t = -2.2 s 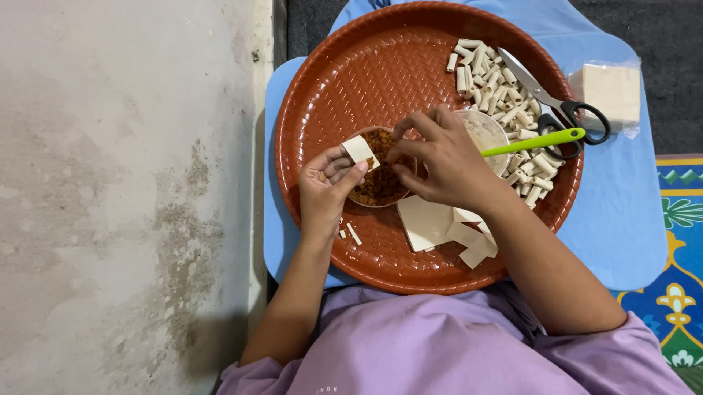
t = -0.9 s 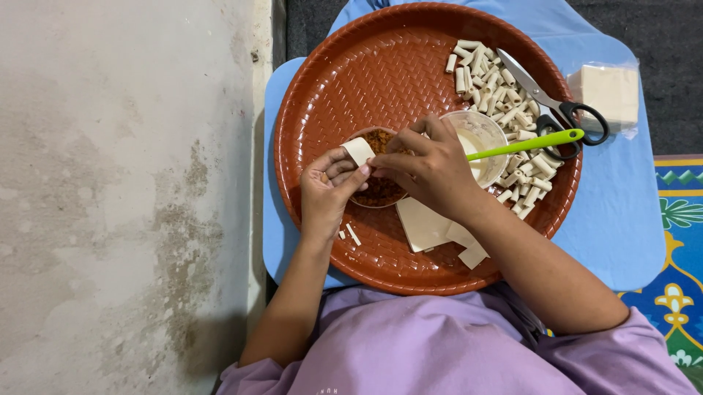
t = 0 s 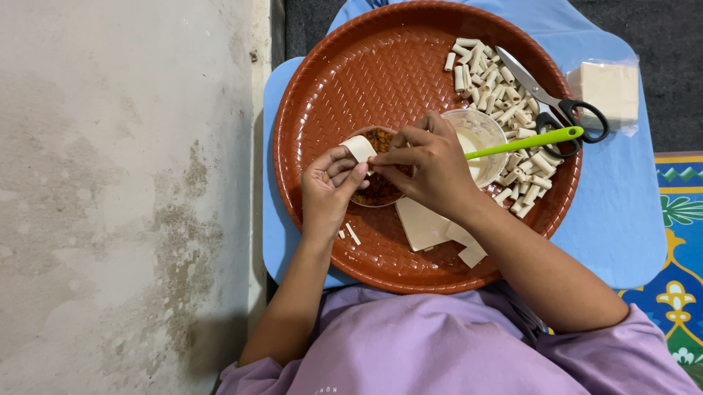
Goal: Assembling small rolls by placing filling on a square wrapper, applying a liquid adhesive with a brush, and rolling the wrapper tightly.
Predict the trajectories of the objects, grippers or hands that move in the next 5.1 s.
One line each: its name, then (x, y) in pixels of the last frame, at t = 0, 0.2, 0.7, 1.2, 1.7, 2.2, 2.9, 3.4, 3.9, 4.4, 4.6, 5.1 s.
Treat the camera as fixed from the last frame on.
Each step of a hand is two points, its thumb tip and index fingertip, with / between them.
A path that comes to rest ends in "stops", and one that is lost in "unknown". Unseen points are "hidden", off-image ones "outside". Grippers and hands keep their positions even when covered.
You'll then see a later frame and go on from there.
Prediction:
small cream pastry wrapper: (359, 149) (359, 149) (358, 152) (366, 153) (368, 154) (364, 153) (364, 156) (361, 154) (363, 158) stops
left hand: (363, 164)/(354, 151) (365, 164)/(356, 150) (361, 166)/(351, 153) (369, 168)/(359, 154) (371, 168)/(359, 155) (358, 161)/(353, 153) (362, 165)/(354, 159) (360, 160)/(353, 154) (362, 164)/(343, 142) (359, 164)/(349, 147) (354, 163)/(349, 146) (361, 161)/(349, 139)
right hand: (382, 167)/(381, 162) (383, 168)/(383, 164) (379, 164)/(386, 165) (381, 168)/(390, 165) (383, 163)/(389, 164) (379, 152)/(396, 171) (377, 158)/(389, 173) (376, 159)/(381, 169) stops

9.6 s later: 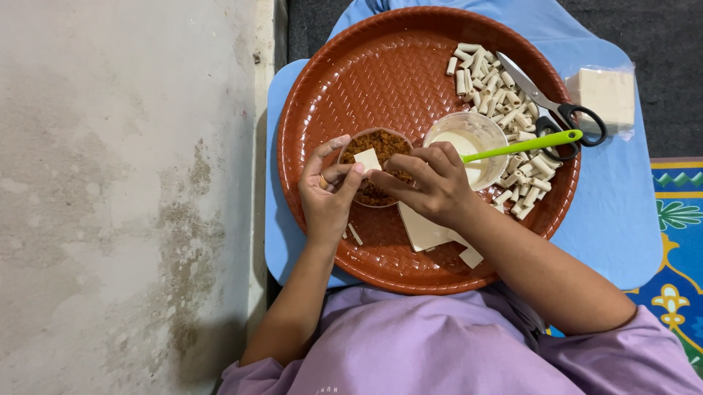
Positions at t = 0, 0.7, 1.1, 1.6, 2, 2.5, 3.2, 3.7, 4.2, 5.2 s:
small cream pastry wrapper: (368, 160) (373, 158) (372, 154) (420, 143) (439, 147) (434, 143) (434, 142) (436, 141) (440, 143) (447, 152)
green silicone brush: (521, 146) (521, 146) (521, 146) (505, 149) (492, 163) (551, 169) (529, 173) (528, 175) (527, 167) (519, 143)
left hand: (358, 165)/(343, 138) (369, 172)/(349, 139) (368, 164)/(338, 134) (415, 146)/(386, 111) (435, 156)/(416, 135) (429, 149)/(405, 118) (430, 150)/(413, 118) (432, 150)/(414, 117) (435, 149)/(416, 117) (444, 152)/(401, 113)
right hand: (376, 168)/(384, 173) (381, 163)/(384, 164) (377, 170)/(380, 163) (527, 152)/(546, 127) (487, 172)/(483, 160) (571, 177)/(555, 170) (544, 181)/(529, 177) (540, 177)/(525, 179) (531, 160)/(524, 158) (454, 149)/(459, 155)

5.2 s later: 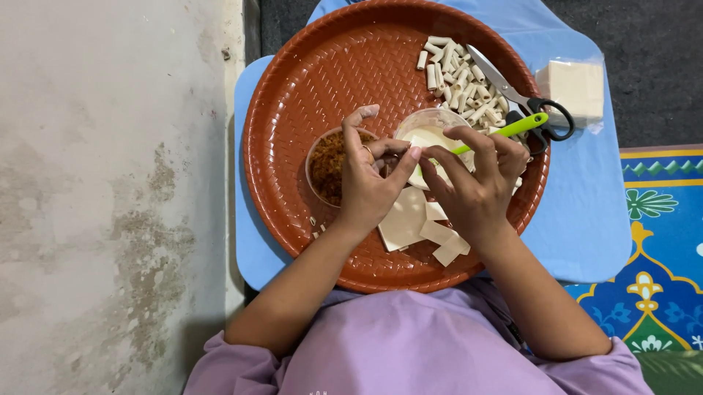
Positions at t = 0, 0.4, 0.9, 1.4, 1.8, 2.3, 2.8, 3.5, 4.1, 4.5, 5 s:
left hand: (415, 150)/(372, 110) (418, 155)/(373, 115) (416, 152)/(371, 118) (409, 154)/(377, 119) (415, 156)/(380, 121) (423, 157)/(390, 114) (422, 154)/(393, 108) (420, 153)/(391, 106) (412, 147)/(381, 107) (412, 146)/(379, 107) (407, 142)/(386, 110)
right hand: (424, 146)/(429, 152) (427, 148)/(432, 158) (424, 151)/(430, 162) (432, 150)/(435, 152) (435, 149)/(436, 150) (430, 155)/(433, 155) (429, 158)/(432, 149) (424, 158)/(425, 149) (431, 153)/(442, 146) (425, 163)/(429, 152) (432, 153)/(436, 148)

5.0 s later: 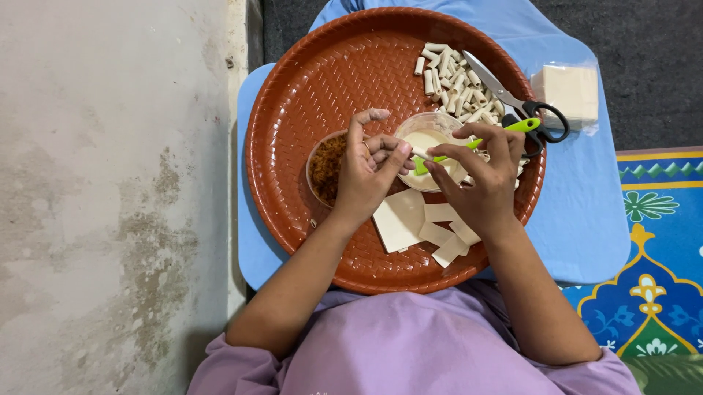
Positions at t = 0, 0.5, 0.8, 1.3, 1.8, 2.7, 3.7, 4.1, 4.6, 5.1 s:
small cream pastry wrapper: (421, 154) (428, 157) (431, 156) (507, 129) (502, 151) hidden hidden hidden hidden hidden
small cream pastry wrapper: (466, 233) (466, 233) (466, 233) (466, 233) (466, 233) (468, 233) (419, 191) (416, 185) (415, 180) (395, 171)
left hand: (404, 145)/(384, 114) (413, 153)/(393, 113) (410, 149)/(398, 116) (386, 140)/(375, 110) (388, 154)/(373, 115) (395, 183)/(386, 162) (419, 207)/(412, 201) (416, 206)/(409, 199) (416, 204)/(408, 196) (396, 193)/(390, 194)
right hand: (429, 155)/(432, 150) (430, 157)/(433, 152) (433, 157)/(436, 151) (507, 134)/(521, 133) (504, 156)/(516, 150) (470, 251)/(470, 225) (511, 162)/(518, 164) (499, 156)/(513, 145) (501, 168)/(513, 152) (501, 161)/(514, 145)

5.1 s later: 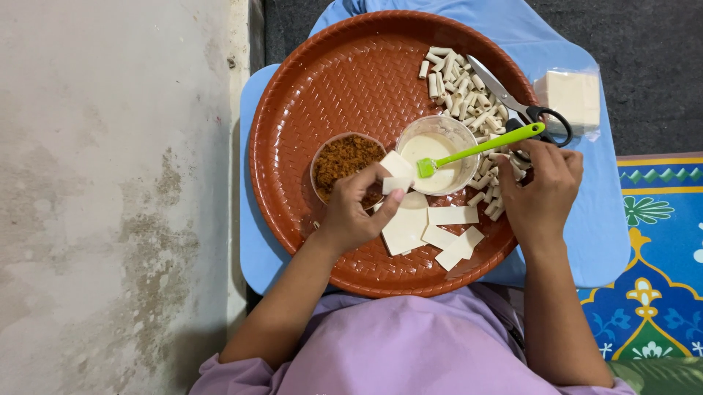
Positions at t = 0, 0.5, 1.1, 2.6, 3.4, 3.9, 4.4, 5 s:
small cream pastry wrapper: (399, 171) (361, 153) (318, 148) (345, 152) (344, 156) (347, 155) (350, 155) (340, 155)
left hand: (398, 193)/(392, 194) (376, 183)/(373, 173) (335, 157)/(330, 144) (349, 167)/(346, 155) (349, 166)/(342, 152) (354, 170)/(349, 156) (352, 169)/(350, 156) (344, 165)/(337, 152)
right hand: (503, 162)/(516, 145) (522, 158)/(538, 151) (383, 179)/(383, 170) (364, 165)/(364, 161) (378, 158)/(374, 158) (361, 168)/(362, 166) (366, 169)/(365, 166) (382, 160)/(382, 154)

